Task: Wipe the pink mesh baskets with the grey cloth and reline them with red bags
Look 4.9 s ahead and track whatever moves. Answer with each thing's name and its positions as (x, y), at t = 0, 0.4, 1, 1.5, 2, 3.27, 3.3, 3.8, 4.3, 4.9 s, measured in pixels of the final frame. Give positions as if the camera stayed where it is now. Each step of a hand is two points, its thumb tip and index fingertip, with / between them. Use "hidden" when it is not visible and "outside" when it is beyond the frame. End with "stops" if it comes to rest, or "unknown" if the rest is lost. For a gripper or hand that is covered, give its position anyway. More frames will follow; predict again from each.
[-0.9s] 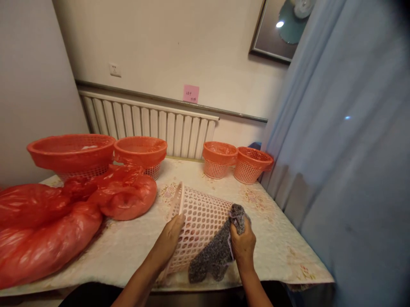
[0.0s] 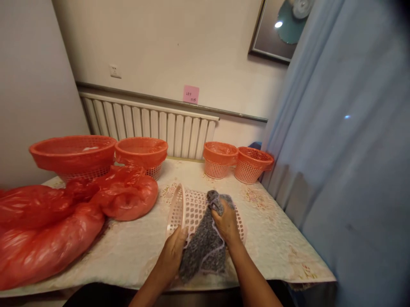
grey cloth: (206, 240) (226, 243) (217, 249) (196, 238) (224, 236) (200, 238) (202, 238) (219, 247) (195, 244) (222, 240)
left hand: (186, 227)/(193, 233) (185, 232)/(192, 230) (185, 213)/(189, 223) (187, 223)/(194, 217) (189, 238)/(195, 231) (189, 221)/(198, 222) (189, 222)/(197, 224) (187, 224)/(195, 228) (187, 229)/(194, 220) (186, 249)/(192, 238)
right hand: (214, 209)/(213, 198) (241, 217)/(243, 212) (226, 233)/(231, 217) (197, 215)/(195, 196) (235, 209)/(234, 204) (204, 211)/(203, 198) (207, 210)/(206, 198) (236, 222)/(241, 216) (198, 228)/(198, 209) (233, 211)/(232, 206)

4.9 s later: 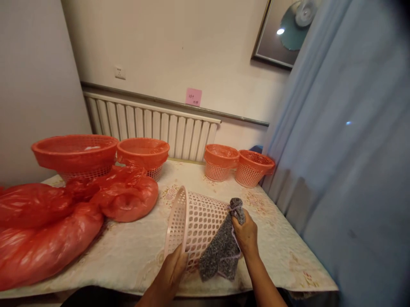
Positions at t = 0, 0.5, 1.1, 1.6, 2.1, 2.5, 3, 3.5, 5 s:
grey cloth: (223, 245) (221, 254) (205, 245) (209, 246) (223, 247) (219, 257) (198, 249) (228, 244) (226, 243)
left hand: (187, 253)/(193, 242) (189, 219)/(196, 224) (191, 225)/(199, 225) (191, 234)/(198, 235) (189, 232)/(196, 231) (191, 219)/(198, 222) (191, 230)/(196, 223) (192, 243)/(198, 237) (198, 241)/(203, 231)
right hand: (235, 215)/(234, 210) (238, 226)/(240, 218) (209, 240)/(211, 220) (219, 216)/(221, 205) (238, 222)/(239, 215) (232, 233)/(238, 219) (199, 223)/(199, 205) (241, 216)/(242, 212) (237, 217)/(238, 212)

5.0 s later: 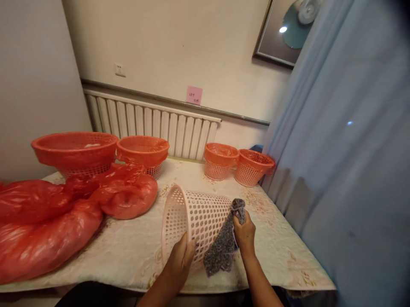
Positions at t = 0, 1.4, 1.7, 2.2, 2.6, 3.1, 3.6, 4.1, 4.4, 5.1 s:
grey cloth: (224, 241) (220, 246) (216, 253) (205, 242) (221, 241) (217, 254) (198, 244) (224, 242) (204, 241) (219, 242)
left hand: (195, 238)/(201, 229) (197, 222)/(201, 216) (196, 227)/(201, 222) (194, 238)/(198, 227) (195, 244)/(200, 234) (190, 219)/(197, 219) (188, 229)/(194, 220) (189, 232)/(196, 227) (188, 235)/(195, 228) (189, 256)/(196, 243)
right hand: (236, 215)/(236, 210) (234, 218)/(236, 212) (227, 231)/(234, 220) (207, 218)/(210, 203) (234, 213)/(235, 209) (230, 231)/(235, 220) (201, 220)/(200, 203) (238, 217)/(240, 212) (207, 239)/(210, 221) (229, 210)/(229, 208)

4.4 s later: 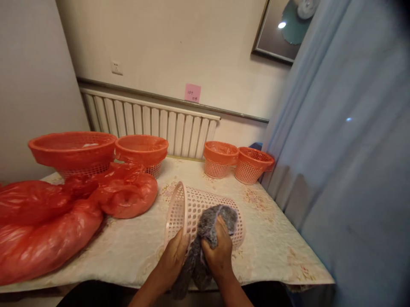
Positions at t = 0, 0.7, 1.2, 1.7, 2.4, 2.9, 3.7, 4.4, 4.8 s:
pink mesh basket: (201, 222) (198, 224) (201, 225) (203, 222) (200, 225) (196, 226) (197, 235) (199, 239) (195, 232)
grey cloth: (205, 239) (220, 239) (220, 248) (199, 240) (219, 251) (205, 229) (216, 242) (225, 252) (245, 259)
left hand: (189, 233)/(196, 226) (190, 254)/(197, 241) (190, 216)/(197, 211) (190, 233)/(193, 219) (191, 244)/(196, 230) (204, 274)/(207, 251) (180, 230)/(178, 215) (169, 199)/(167, 202) (153, 217)/(151, 223)
right hand: (208, 236)/(210, 218) (230, 207)/(230, 206) (233, 221)/(237, 212) (201, 215)/(198, 202) (229, 235)/(236, 224) (198, 217)/(198, 206) unknown

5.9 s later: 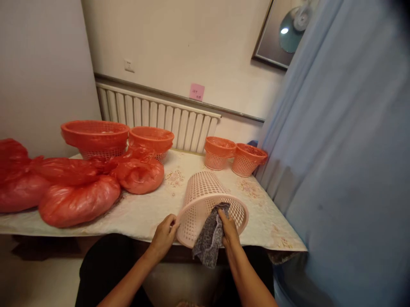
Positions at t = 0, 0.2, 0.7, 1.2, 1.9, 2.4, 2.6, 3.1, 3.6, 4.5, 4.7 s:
pink mesh basket: (209, 206) (211, 206) (211, 206) (214, 203) (210, 197) (205, 196) (203, 197) (208, 196) stops
grey cloth: (210, 235) (197, 220) (212, 227) (200, 236) (201, 222) (210, 217) (210, 217) (203, 222) (222, 211) (202, 218) (203, 218)
left hand: (179, 221)/(178, 227) (181, 225)/(181, 230) (182, 235)/(183, 240) (189, 233)/(189, 239) (187, 210)/(187, 212) (189, 213)/(188, 217) (186, 224)/(184, 227) (188, 223)/(185, 228) (193, 211)/(193, 214) (196, 204)/(193, 209) (191, 224)/(190, 228)
right hand: (219, 209)/(216, 208) (209, 201)/(210, 193) (199, 231)/(193, 225) (195, 220)/(193, 212) (190, 216)/(189, 204) (202, 222)/(195, 211) (201, 223)/(195, 211) (195, 215)/(193, 205) (211, 216)/(206, 212) (208, 219)/(202, 208) (208, 219)/(204, 208)

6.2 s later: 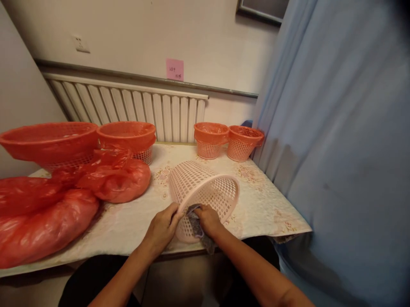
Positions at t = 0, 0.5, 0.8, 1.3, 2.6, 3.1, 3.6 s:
pink mesh basket: (204, 197) (202, 196) (201, 197) (207, 200) hidden hidden (203, 206)
grey cloth: (199, 227) (199, 225) (185, 233) (202, 231) hidden (191, 184) (191, 189)
left hand: (182, 212)/(179, 219) (184, 234)/(184, 236) (175, 228)/(174, 234) (179, 231)/(178, 236) unknown
right hand: (198, 215)/(192, 212) (202, 215)/(196, 206) (188, 222)/(181, 210) (207, 216)/(199, 208) unknown

